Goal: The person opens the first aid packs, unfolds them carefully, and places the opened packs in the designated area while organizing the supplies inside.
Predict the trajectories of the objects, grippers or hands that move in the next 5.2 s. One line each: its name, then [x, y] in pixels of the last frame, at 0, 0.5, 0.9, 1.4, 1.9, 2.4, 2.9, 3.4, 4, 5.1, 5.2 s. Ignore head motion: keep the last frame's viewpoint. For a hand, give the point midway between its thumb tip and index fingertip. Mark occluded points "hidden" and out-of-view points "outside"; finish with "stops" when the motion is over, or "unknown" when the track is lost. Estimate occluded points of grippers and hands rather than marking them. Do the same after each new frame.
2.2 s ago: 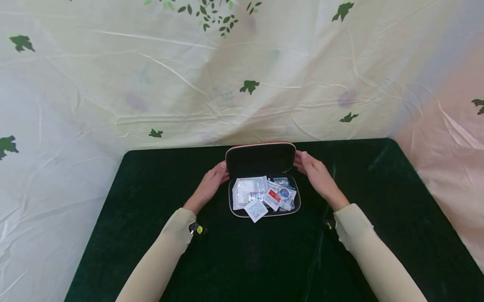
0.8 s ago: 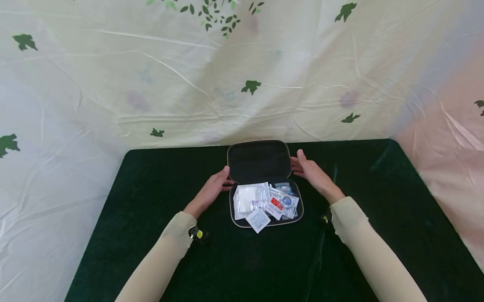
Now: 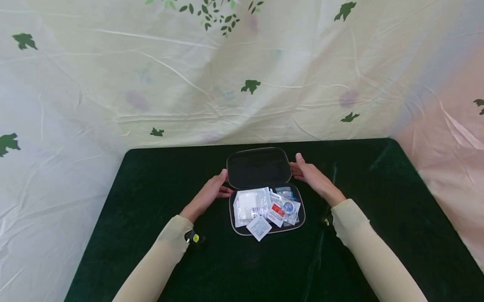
black zippered first aid case: [264, 190] [264, 191] [264, 191] [265, 191] [261, 191] [256, 193] [251, 195] [249, 197] [246, 198] stops
small white square wipe packet: [259, 227] [259, 228] [259, 228] [259, 228] [263, 228] [277, 240] [283, 236] [287, 238] stops
red and white wipe packet: [277, 213] [277, 213] [277, 213] [277, 213] [278, 211] [280, 205] [281, 201] [280, 194] [276, 188] stops
left hand: [230, 172] [223, 167] [229, 154] [238, 149] [228, 153] [213, 163] [203, 175] [196, 190] [192, 203] [203, 193] [203, 193]

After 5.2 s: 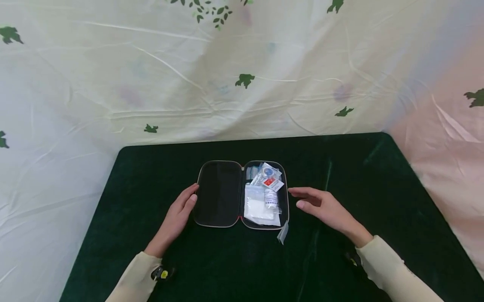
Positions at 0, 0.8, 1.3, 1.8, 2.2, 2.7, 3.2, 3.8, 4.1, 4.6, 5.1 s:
small white square wipe packet: [283, 232] [283, 232] [282, 229] [275, 216] [266, 207] [255, 198] [243, 194] [225, 193] [223, 194] [213, 186] [209, 177]
right hand: [295, 196] [287, 220] [286, 219] [281, 206] [272, 196] [262, 189] [249, 185] [232, 184] [230, 184] [242, 179] [272, 176]

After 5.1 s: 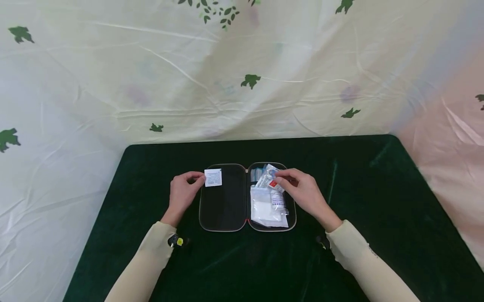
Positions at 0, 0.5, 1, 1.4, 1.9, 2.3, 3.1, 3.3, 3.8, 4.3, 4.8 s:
small white square wipe packet: [213, 178] [211, 178] [212, 180] [214, 180] [215, 181] [214, 182] [219, 178] [225, 179] stops
left hand: [205, 176] [203, 176] [205, 176] [207, 176] [213, 184] [214, 192] [219, 189] [222, 189] [220, 189] [221, 191] [220, 194]
right hand: [277, 178] [291, 183] [292, 185] [290, 185] [290, 193] [290, 196] unknown

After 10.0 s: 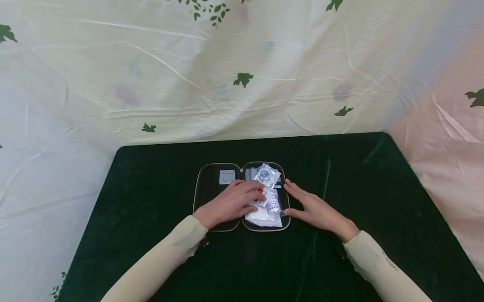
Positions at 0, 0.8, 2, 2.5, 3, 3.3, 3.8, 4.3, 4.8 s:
red and white wipe packet: [262, 195] [260, 200] [217, 190] [206, 186] [208, 181] [210, 179] stops
left hand: [262, 206] [263, 202] [219, 193] [208, 189] [210, 183] [214, 180] [217, 175] [214, 177] [213, 188]

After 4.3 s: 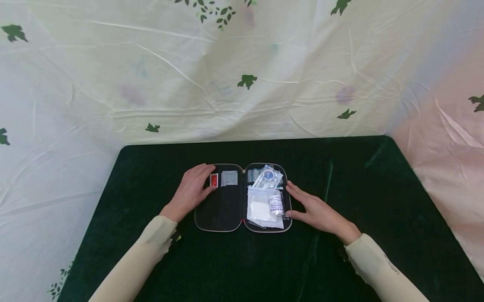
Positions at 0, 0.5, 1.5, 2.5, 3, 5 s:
red and white wipe packet: [216, 180] [216, 180] [227, 179] stops
left hand: [217, 178] [215, 189] [220, 188] [222, 187] [223, 190] [222, 193]

